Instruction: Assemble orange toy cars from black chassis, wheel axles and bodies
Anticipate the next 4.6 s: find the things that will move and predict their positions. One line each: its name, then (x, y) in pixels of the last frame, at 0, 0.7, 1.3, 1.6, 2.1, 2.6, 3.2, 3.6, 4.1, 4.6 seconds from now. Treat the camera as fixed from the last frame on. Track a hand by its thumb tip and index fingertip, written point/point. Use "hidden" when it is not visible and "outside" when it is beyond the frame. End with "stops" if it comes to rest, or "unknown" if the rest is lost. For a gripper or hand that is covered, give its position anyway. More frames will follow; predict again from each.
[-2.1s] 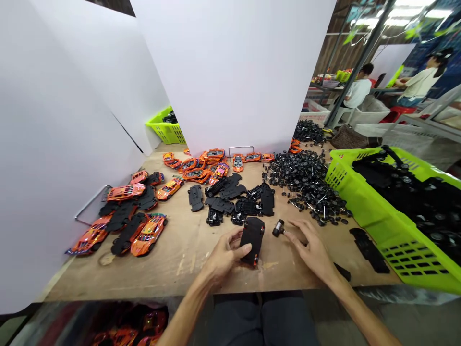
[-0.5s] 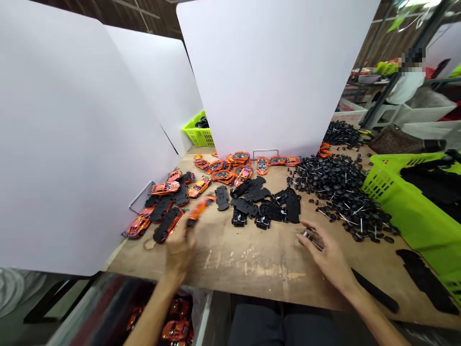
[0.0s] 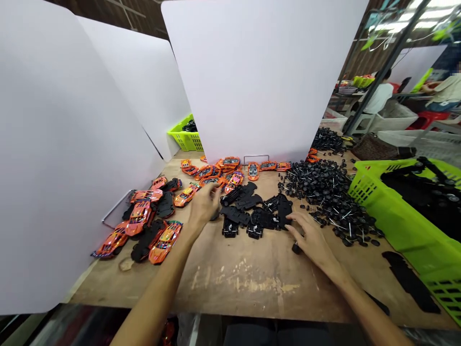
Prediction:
black car chassis: (285, 210) (286, 224) (253, 259) (263, 256) (270, 254) (263, 264) (265, 265) (264, 263) (264, 269) (264, 269)
orange car body: (233, 183) (233, 183) (233, 183) (233, 183) (233, 183) (233, 183) (242, 179) (272, 256) (263, 262) (262, 260)
left hand: (222, 191)/(224, 188) (291, 222)/(286, 223) (255, 252)/(249, 249) (255, 253)/(251, 255) (261, 256)/(257, 260) (254, 253)/(248, 260) (256, 252)/(250, 259) (246, 241)/(258, 256) (260, 255)/(255, 257) (260, 254)/(254, 258)
right hand: (289, 224)/(286, 219) (328, 209)/(319, 207) (318, 219)/(312, 217) (317, 212)/(314, 215) (265, 258)/(257, 259) (241, 181)/(244, 178) (253, 176)/(246, 172) (282, 263)/(270, 245) (273, 269)/(261, 254) (267, 276)/(260, 252)

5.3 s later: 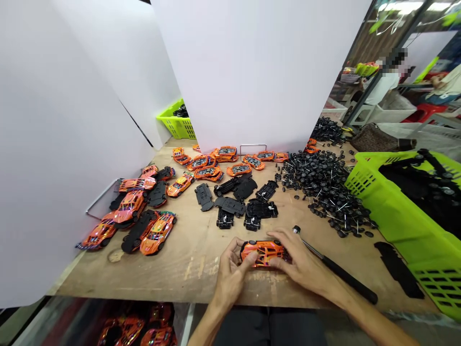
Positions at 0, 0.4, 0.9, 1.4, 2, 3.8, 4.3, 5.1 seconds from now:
small hammer with black grip: (330, 263) (330, 263) (330, 263) (330, 263) (330, 263) (319, 264) (317, 276) (334, 255)
black car chassis: (264, 259) (270, 256) (277, 255) (277, 260) (274, 253) (263, 263) (263, 264) (261, 253)
orange car body: (264, 253) (271, 263) (276, 262) (278, 253) (275, 260) (259, 279) (257, 279) (263, 237)
left hand: (259, 251)/(249, 251) (270, 263)/(271, 259) (284, 268)/(274, 261) (284, 265)/(274, 248) (274, 259)/(274, 261) (267, 255)/(254, 260) (265, 254)/(253, 260) (263, 251)/(260, 239)
right hand: (269, 260)/(265, 239) (277, 261)/(278, 255) (276, 267)/(280, 251) (281, 268)/(288, 239) (279, 262)/(281, 256) (307, 259)/(292, 244) (308, 264)/(292, 248) (303, 258)/(301, 240)

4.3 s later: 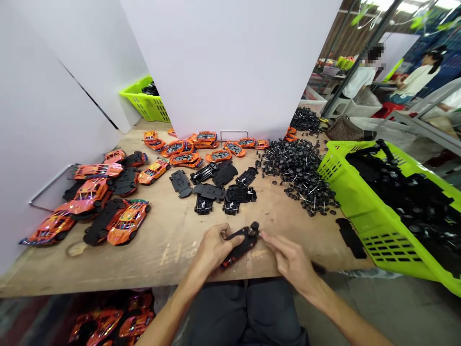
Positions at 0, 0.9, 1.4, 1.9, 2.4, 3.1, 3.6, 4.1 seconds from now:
small hammer with black grip: (287, 252) (302, 233) stops
black car chassis: (239, 246) (236, 235) (238, 247) (239, 241) (248, 254) (246, 251) hidden hidden
orange car body: (232, 259) (236, 219) (239, 240) (239, 236) (247, 242) (247, 241) (77, 163) (107, 158)
left hand: (241, 237)/(229, 243) (237, 234)/(235, 223) (237, 247)/(236, 236) (239, 243)/(236, 234) (238, 253)/(238, 239) (231, 255)/(237, 246) (115, 186)/(110, 174) (235, 191)/(229, 188)
right hand: (279, 241)/(266, 229) (275, 237)/(274, 222) (254, 244)/(254, 234) (255, 238)/(254, 231) (276, 242)/(270, 236) (256, 247)/(258, 236) (273, 219)/(270, 214) (247, 199)/(241, 191)

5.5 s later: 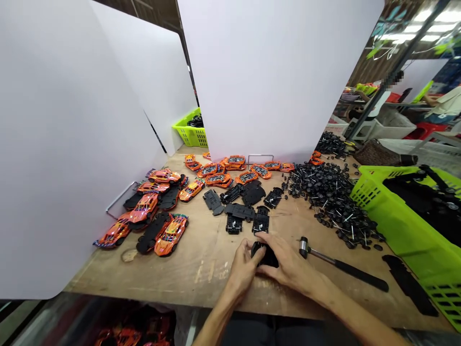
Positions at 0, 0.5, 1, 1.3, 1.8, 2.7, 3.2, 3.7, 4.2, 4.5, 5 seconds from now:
black car chassis: (265, 254) (264, 245) (259, 260) (262, 260) (260, 268) (285, 262) (286, 264) (294, 262) (285, 259) (284, 263) (283, 267)
orange car body: (247, 178) (243, 175) (286, 224) (288, 221) (261, 259) (285, 268) (286, 272) (293, 270) (285, 267) (284, 270) (300, 265)
left hand: (265, 244)/(256, 249) (255, 234)/(249, 240) (257, 251)/(246, 256) (245, 237)/(253, 249) (258, 249)/(249, 254) (282, 274)/(284, 262) (291, 277)/(290, 269) (292, 275)/(288, 268) (291, 269)/(283, 265) (284, 268)/(284, 273) (298, 279)/(294, 260)
right hand: (261, 267)/(256, 236) (250, 174)/(245, 172) (296, 218)/(289, 216) (287, 233)/(287, 219) (264, 272)/(259, 250) (293, 265)/(291, 261) (293, 264)/(292, 263) (297, 270)/(297, 261) (298, 270)/(290, 261) (291, 271)/(290, 266) (296, 256)/(293, 257)

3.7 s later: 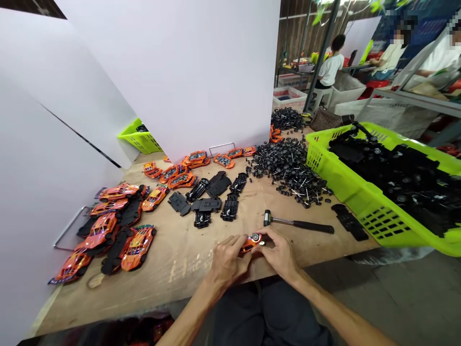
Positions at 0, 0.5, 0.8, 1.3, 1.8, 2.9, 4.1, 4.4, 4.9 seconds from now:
small hammer with black grip: (299, 224) (299, 224) (299, 224) (299, 224) (301, 226) (290, 242) (291, 235) stops
black car chassis: (254, 236) (241, 237) (243, 240) (241, 244) (238, 249) (236, 247) (241, 242) (245, 249) (245, 246)
orange car body: (253, 243) (239, 244) (242, 245) (254, 238) (230, 245) (229, 260) (241, 234) (245, 243) (245, 239)
left hand: (252, 248)/(249, 243) (242, 244)/(239, 243) (241, 244)/(244, 248) (254, 250)/(251, 235) (249, 252)/(246, 250) (242, 239)/(228, 242) (239, 243)/(236, 232) (240, 250)/(241, 240) (235, 246)/(235, 238)
right hand: (253, 243)/(254, 235) (253, 243)/(244, 237) (250, 245)/(249, 241) (247, 232)/(248, 233) (282, 223)/(284, 224) (273, 237)/(259, 228) (249, 243)/(252, 233) (257, 244)/(259, 233) (255, 239)/(255, 225)

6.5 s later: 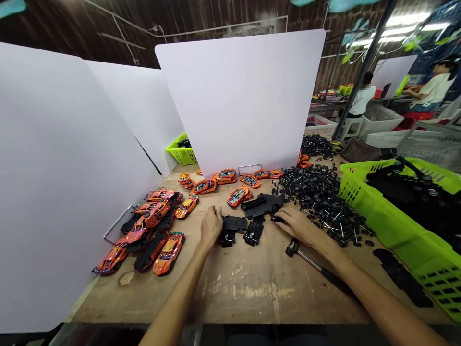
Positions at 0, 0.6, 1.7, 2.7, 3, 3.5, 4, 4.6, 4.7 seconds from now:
black car chassis: (277, 213) (277, 220) (267, 267) (245, 269) (238, 270) (252, 281) (255, 290) (251, 287) (252, 285)
orange car body: (238, 196) (238, 196) (238, 196) (259, 204) (284, 258) (295, 264) (259, 279) stops
left hand: (220, 208)/(218, 206) (255, 215)/(260, 222) (259, 259)/(251, 262) unknown
right hand: (278, 222)/(273, 218) (303, 239)/(294, 228) (262, 276)/(256, 256) (260, 206)/(260, 206) (291, 266)/(293, 272) (292, 281)/(285, 259) (264, 292)/(255, 266) (264, 294)/(255, 272) (263, 297)/(255, 272)

